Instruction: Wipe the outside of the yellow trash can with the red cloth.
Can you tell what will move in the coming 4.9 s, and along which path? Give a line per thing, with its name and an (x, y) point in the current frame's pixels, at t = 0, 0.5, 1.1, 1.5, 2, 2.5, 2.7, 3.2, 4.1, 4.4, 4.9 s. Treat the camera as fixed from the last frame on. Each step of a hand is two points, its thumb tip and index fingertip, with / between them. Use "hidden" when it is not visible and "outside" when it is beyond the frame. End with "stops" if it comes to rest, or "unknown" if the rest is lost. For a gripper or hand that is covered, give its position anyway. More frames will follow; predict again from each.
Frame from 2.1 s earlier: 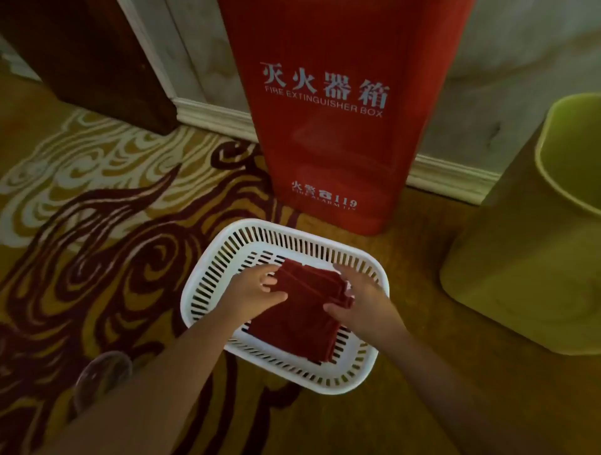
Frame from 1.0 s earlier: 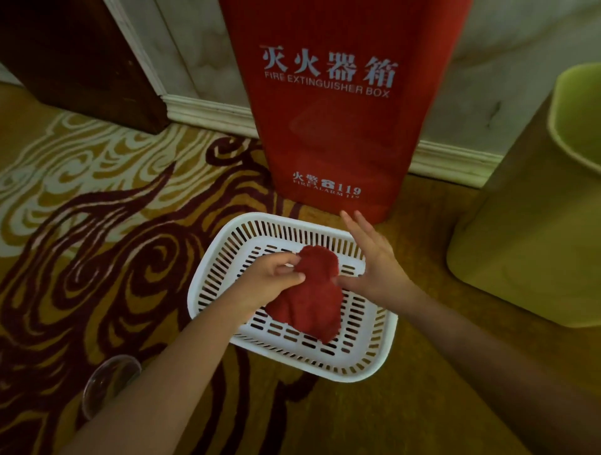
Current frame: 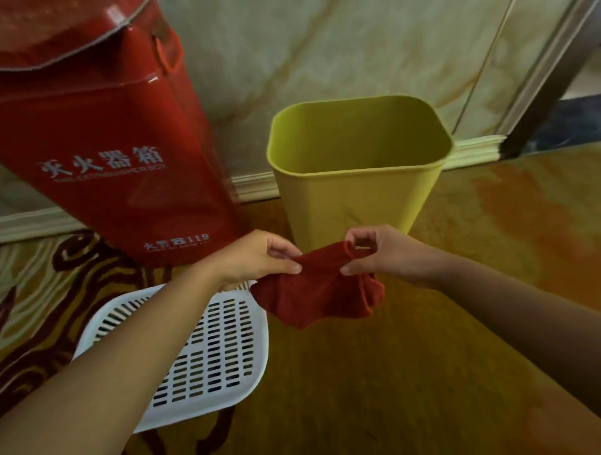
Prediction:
red cloth: (317, 286) (413, 269) (559, 215) (401, 142) (400, 154) (415, 227) (388, 171) (417, 210) (438, 202) (390, 176) (394, 180)
yellow trash can: (357, 174) (332, 184) (323, 214) (320, 226) (318, 231) (313, 218) (320, 224) (324, 226) (322, 198) (287, 230) (279, 223)
left hand: (300, 273)/(310, 264) (345, 177)/(358, 173) (332, 142)/(333, 136) (314, 156)/(334, 132) (327, 158)/(336, 132) (322, 152)/(334, 130) (328, 152)/(345, 133) (305, 189)/(332, 162) (361, 119)/(338, 128) (390, 110)/(368, 127) (309, 127)/(325, 137)
right hand: (339, 274)/(348, 263) (420, 237)/(411, 224) (568, 163)/(568, 148) (364, 161)/(361, 137) (356, 148)/(383, 107) (374, 227)/(397, 196) (337, 175)/(356, 130) (410, 183)/(421, 175) (435, 196)/(437, 171) (414, 145)/(407, 134) (381, 175)/(397, 144)

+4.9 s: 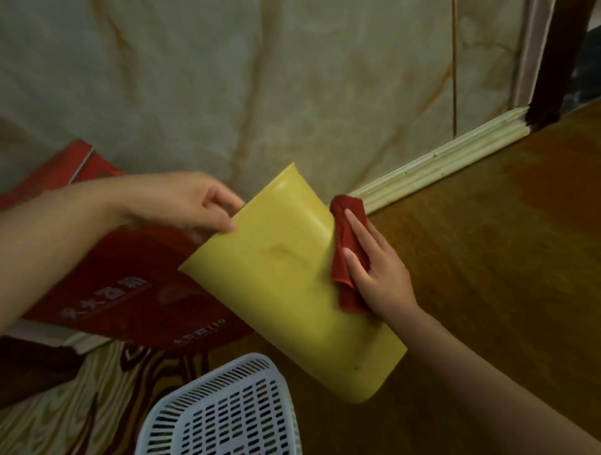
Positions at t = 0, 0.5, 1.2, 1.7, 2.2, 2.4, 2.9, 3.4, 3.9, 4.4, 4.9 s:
red cloth: (351, 253) (356, 278) (373, 316) (338, 228) (415, 275) (397, 246) (340, 203) (391, 240) (335, 219) (383, 264) (336, 235)
yellow trash can: (293, 281) (284, 294) (282, 277) (297, 271) (306, 249) (299, 250) (302, 253) (301, 232) (300, 239) (311, 236) (307, 236)
left hand: (241, 229)/(260, 233) (233, 237)/(247, 238) (243, 206)/(258, 210) (286, 167)/(286, 169) (257, 207)/(261, 210) (269, 198)/(260, 206) (292, 173)/(303, 171) (290, 194)/(303, 185) (279, 204)/(295, 182) (275, 250)/(286, 200) (254, 253)/(257, 209)
right hand: (341, 246)/(351, 205) (327, 266)/(349, 226) (348, 310)/(368, 258) (297, 201)/(306, 157) (420, 237)/(417, 221) (371, 203)/(375, 179) (318, 186)/(332, 133) (382, 217)/(401, 196) (297, 208)/(305, 168) (381, 236)/(385, 220) (302, 229)/(300, 197)

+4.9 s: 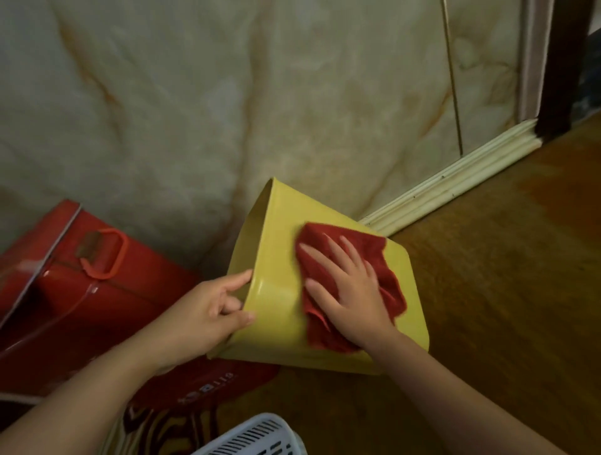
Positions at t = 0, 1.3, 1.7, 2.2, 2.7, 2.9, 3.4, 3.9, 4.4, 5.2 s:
red cloth: (347, 283) (441, 266) (387, 267) (401, 287) (438, 315) (417, 282) (393, 286) (417, 278) (437, 332) (427, 321)
yellow trash can: (315, 286) (330, 252) (324, 276) (323, 276) (324, 268) (321, 272) (310, 267) (318, 260) (331, 249) (337, 239)
left hand: (256, 312)/(257, 259) (345, 266)/(341, 281) (335, 242)/(350, 240) (336, 244)/(354, 239) (402, 225)/(392, 222) (376, 227)/(381, 231) (328, 212)/(328, 209) (300, 283)/(270, 288) (372, 273)/(359, 283) (338, 265)/(337, 257)
right hand: (308, 279)/(303, 242) (438, 253)/(435, 229) (352, 268)/(379, 205) (369, 282)/(382, 239) (432, 280)/(439, 252) (390, 270)/(393, 225) (362, 270)/(356, 237) (408, 257)/(406, 229) (435, 310)/(450, 282) (412, 328)/(440, 279)

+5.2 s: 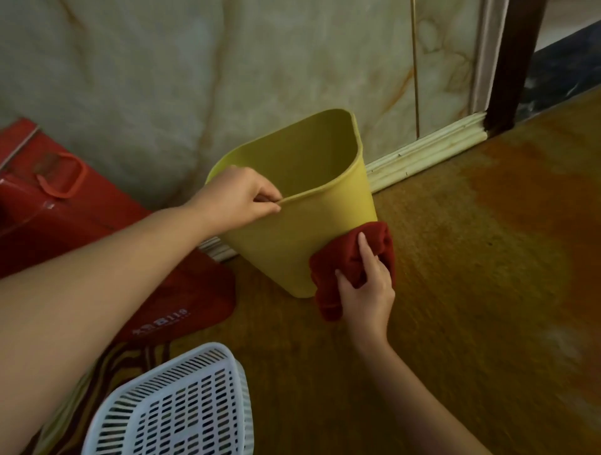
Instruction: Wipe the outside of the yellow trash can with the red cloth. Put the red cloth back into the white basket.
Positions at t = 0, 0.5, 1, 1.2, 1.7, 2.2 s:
red cloth: (351, 265) (295, 313) (255, 358) (236, 371) (118, 415) (152, 439)
yellow trash can: (299, 202) (316, 198) (339, 205) stops
left hand: (279, 207)/(282, 201) (283, 224)/(288, 202) (246, 355)/(243, 320) (221, 369)/(216, 347) (88, 415)/(92, 388) (130, 446)/(133, 428)
right hand: (339, 271)/(366, 231) (288, 305)/(311, 260) (245, 347)/(256, 292) (258, 346)/(237, 308) (138, 377)/(104, 356) (169, 408)/(149, 398)

